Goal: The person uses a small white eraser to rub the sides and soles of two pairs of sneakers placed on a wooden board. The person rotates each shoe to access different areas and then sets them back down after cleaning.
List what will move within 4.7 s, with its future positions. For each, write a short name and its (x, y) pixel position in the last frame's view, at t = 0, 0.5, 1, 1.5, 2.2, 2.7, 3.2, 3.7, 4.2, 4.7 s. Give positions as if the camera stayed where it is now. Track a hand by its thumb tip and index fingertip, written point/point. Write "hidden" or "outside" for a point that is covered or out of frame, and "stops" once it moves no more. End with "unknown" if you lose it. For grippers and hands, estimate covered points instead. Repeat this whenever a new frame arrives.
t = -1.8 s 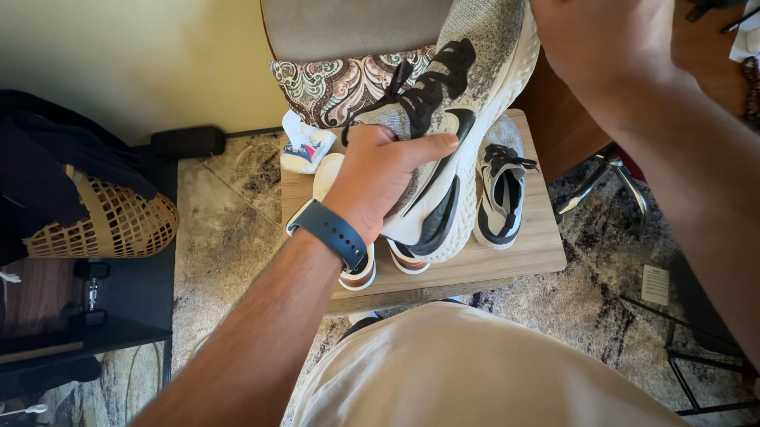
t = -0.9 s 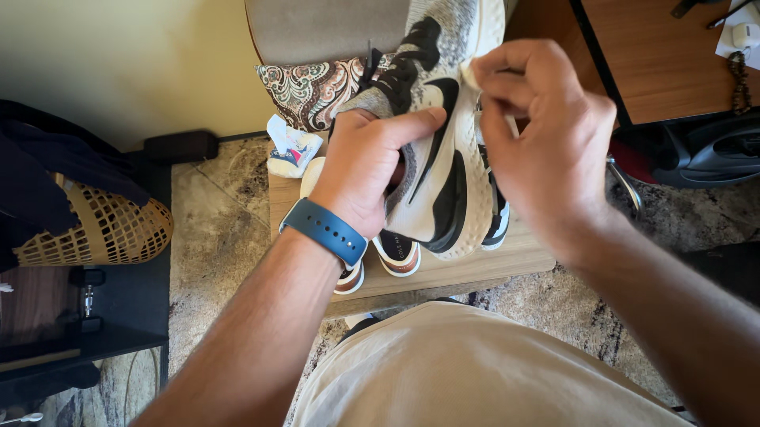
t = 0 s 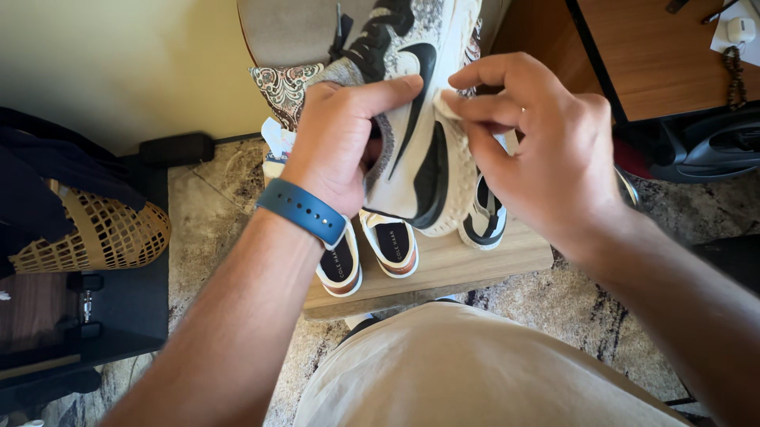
gray knit Nike sneaker with black laces: (418, 93) (423, 81) (399, 68) (386, 62) (388, 65) (383, 55) (382, 60) (383, 59) (378, 55) (380, 62)
small white eraser: (446, 104) (455, 60) (454, 139) (468, 54) (442, 103) (423, 114) (424, 163) (403, 91) (416, 188) (410, 103)
left hand: (412, 83)/(415, 92) (420, 57)/(425, 57) (386, 40)/(388, 37) (364, 28)/(363, 30) (368, 31)/(366, 26) (353, 3)/(337, 8) (347, 8)/(341, 18) (358, 6)/(352, 10) (334, 0)/(330, 8) (350, 15)/(336, 22)
right hand: (469, 114)/(474, 86) (481, 56)/(493, 29) (483, 150)/(476, 134) (494, 70)/(495, 60) (483, 119)/(480, 129) (439, 143)/(456, 164) (441, 181)/(460, 197) (435, 108)/(443, 134) (437, 206)/(448, 222) (424, 124)/(441, 145)

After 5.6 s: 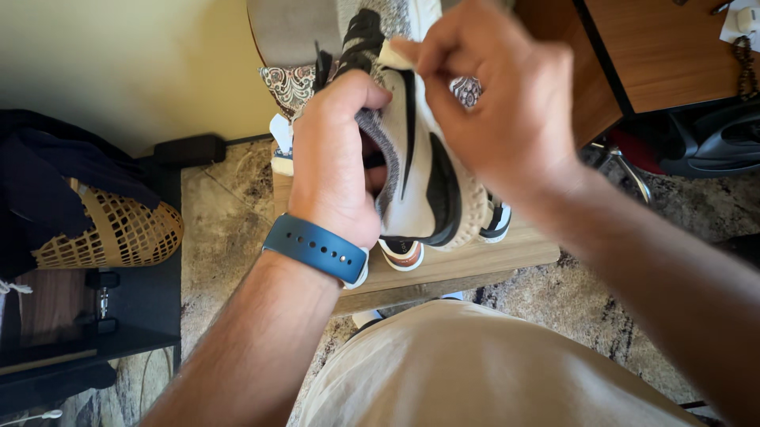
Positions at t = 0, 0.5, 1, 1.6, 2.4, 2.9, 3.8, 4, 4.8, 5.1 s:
gray knit Nike sneaker with black laces: (406, 113) (383, 85) (403, 87) (391, 72) (399, 82) (395, 80) (377, 80) (365, 80) (462, 51) (489, 51)
small white eraser: (394, 56) (385, 111) (441, 21) (396, 122) (428, 81) (450, 149) (428, 153) (433, 174) hidden hidden
left hand: (372, 87)/(384, 98) (344, 34)/(361, 52) (370, 29)/(391, 44) (372, 4)/(385, 22) (368, 11)/(378, 28) (362, 16)/(369, 31) (346, 21)/(348, 29) (325, 24)/(333, 29) (510, 81)/(469, 29) (508, 80)/(486, 35)
right hand: (433, 61)/(436, 59) (420, 135)/(419, 122) (465, 40)/(467, 37) (411, 139)/(422, 160) (459, 88)/(465, 102) (473, 159)/(486, 183) (456, 176)/(444, 161) (466, 180)/(461, 181) (534, 106)/(533, 100) (619, 11)/(600, 18)

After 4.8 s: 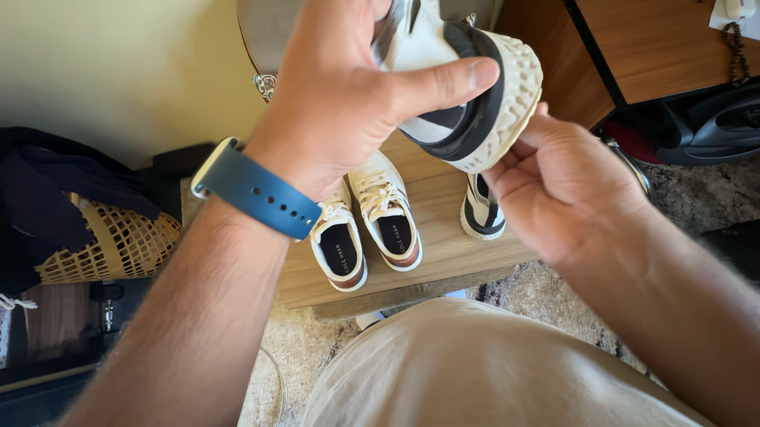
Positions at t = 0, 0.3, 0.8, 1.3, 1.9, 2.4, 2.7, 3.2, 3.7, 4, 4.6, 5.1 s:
gray knit Nike sneaker with black laces: (439, 53) (460, 53) (444, 51) (432, 80) (433, 79) (417, 102) (402, 130) (396, 117) (425, 96) (401, 116) (391, 143) (376, 103)
small white eraser: hidden hidden (502, 20) (477, 113) (457, 123) (447, 117) (430, 139) (449, 130) (462, 50) (453, 90) (423, 143) (463, 23)
left hand: (482, 81)/(441, 32) (480, 80)/(456, 37) (472, 77)/(465, 32) (451, 92)/(423, 46) (432, 51)/(386, 15) (396, 44)/(367, 47) (380, 57)/(357, 65) (364, 42)/(345, 41) (405, 62)/(374, 22) (386, 61)/(355, 58) (357, 67)/(351, 63) (370, 56)/(364, 53)
right hand: (514, 103)/(515, 98) (589, 8)/(572, 15) (517, 33)/(506, 47) (490, 97)/(504, 61) (481, 100)/(507, 102) (458, 112)/(495, 130) (452, 135)/(451, 146) (469, 131)/(481, 129) (459, 10)/(457, 40) (472, 48)/(487, 59) (435, 146)/(443, 150) (474, 96)/(487, 100)

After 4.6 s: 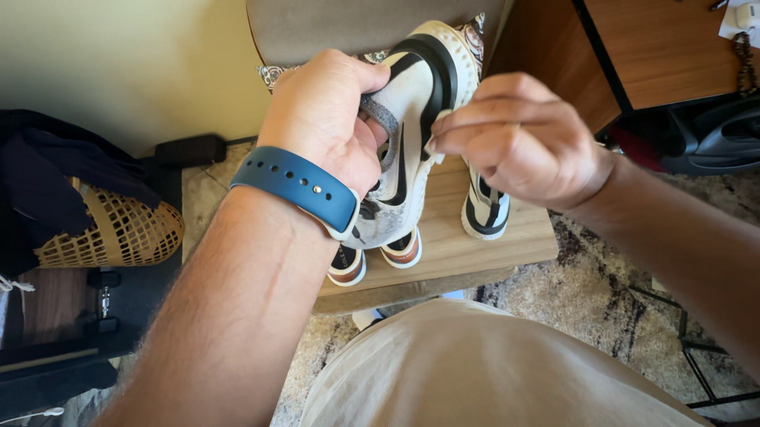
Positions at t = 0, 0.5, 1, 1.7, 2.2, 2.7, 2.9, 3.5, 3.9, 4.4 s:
gray knit Nike sneaker with black laces: (404, 140) (392, 98) (391, 121) (400, 119) (395, 114) (401, 90) (393, 98) (374, 73) (398, 119) (413, 127)
small white eraser: (437, 141) (485, 20) (431, 46) (456, 95) (431, 120) (398, 120) (442, 152) (508, 118) (499, 90) (406, 40)
left hand: (373, 62)/(367, 57) (389, 50)/(382, 47) (370, 35)/(348, 51) (328, 16)/(311, 25) (316, 8)/(305, 11) outside/(321, 9) (314, 7)/(305, 13) (382, 25)/outside (396, 48)/(377, 57) (344, 11)/(345, 73)
right hand: (449, 144)/(457, 149) (492, 95)/(506, 99) (463, 52)/(481, 43) (468, 91)/(486, 75) (450, 125)/(456, 95) (424, 130)/(419, 97) (460, 154)/(468, 131) (515, 123)/(546, 102) (508, 93)/(547, 62) (431, 57)/(444, 2)

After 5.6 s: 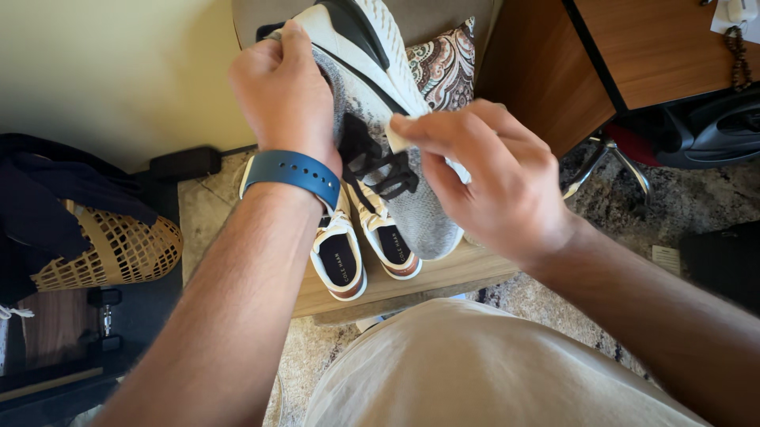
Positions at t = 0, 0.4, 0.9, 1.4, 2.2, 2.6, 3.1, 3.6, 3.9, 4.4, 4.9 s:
gray knit Nike sneaker with black laces: (380, 119) (375, 116) (366, 127) (364, 125) (361, 121) (340, 101) (339, 99) (330, 98) (324, 95) (378, 108) (361, 81)
small white eraser: (398, 135) (403, 127) (415, 71) (391, 93) (412, 132) (433, 167) (417, 62) (430, 128) (452, 157) (499, 73) (472, 123)
left hand: (292, 18)/(321, 63) (288, 18)/(314, 67) (277, 18)/(300, 69) (272, 1)/(287, 64) (264, 3)/(275, 68) (227, 3)/(243, 56) (220, 28)/(248, 54) (215, 54)/(226, 40) (201, 66)/(205, 53) (293, 67)/(328, 84) (311, 75)/(309, 76)
right hand: (424, 142)/(409, 127) (425, 132)/(417, 126) (437, 68)/(451, 50) (425, 98)/(420, 84) (436, 123)/(431, 93) (456, 181)/(452, 162) (451, 63)/(462, 20) (458, 128)/(465, 95) (476, 160)/(486, 130) (529, 74)/(554, 36) (506, 100)/(514, 91)

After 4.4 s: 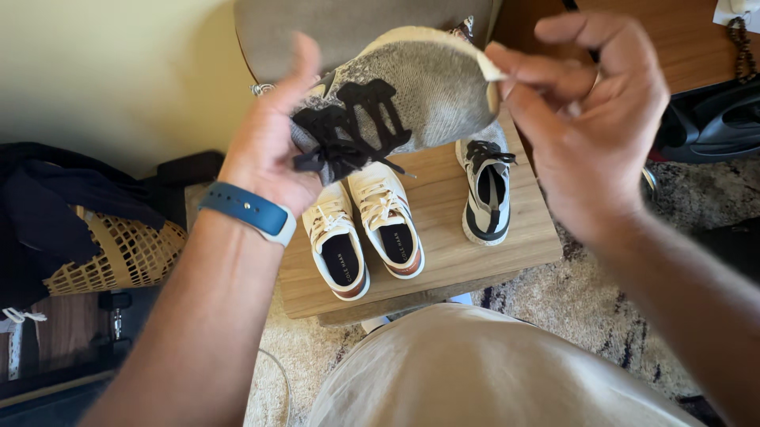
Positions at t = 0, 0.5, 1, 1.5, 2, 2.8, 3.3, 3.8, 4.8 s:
gray knit Nike sneaker with black laces: (374, 107) (356, 80) (356, 101) (352, 103) (352, 108) (356, 109) (340, 98) (363, 100) (387, 99)
small white eraser: (492, 69) (465, 120) (458, 80) (449, 71) (477, 38) (463, 6) (438, 47) (443, 18) (451, 54)
left hand: (289, 67)/(325, 84) (307, 74)/(306, 75) (315, 91)/(313, 94) (313, 95)/(308, 95) (309, 102)/(314, 102) (315, 101)/(317, 100) (298, 91)/(299, 88) (316, 96)/(318, 92) (347, 114)/(360, 107)
right hand: (521, 70)/(545, 31) (499, 96)/(506, 86) (503, 62)/(511, 32) (484, 62)/(492, 41) (495, 53)/(502, 34) (482, 1)/outside (465, 39)/(451, 44) (478, 22)/(462, 24) (459, 79)/(446, 69)

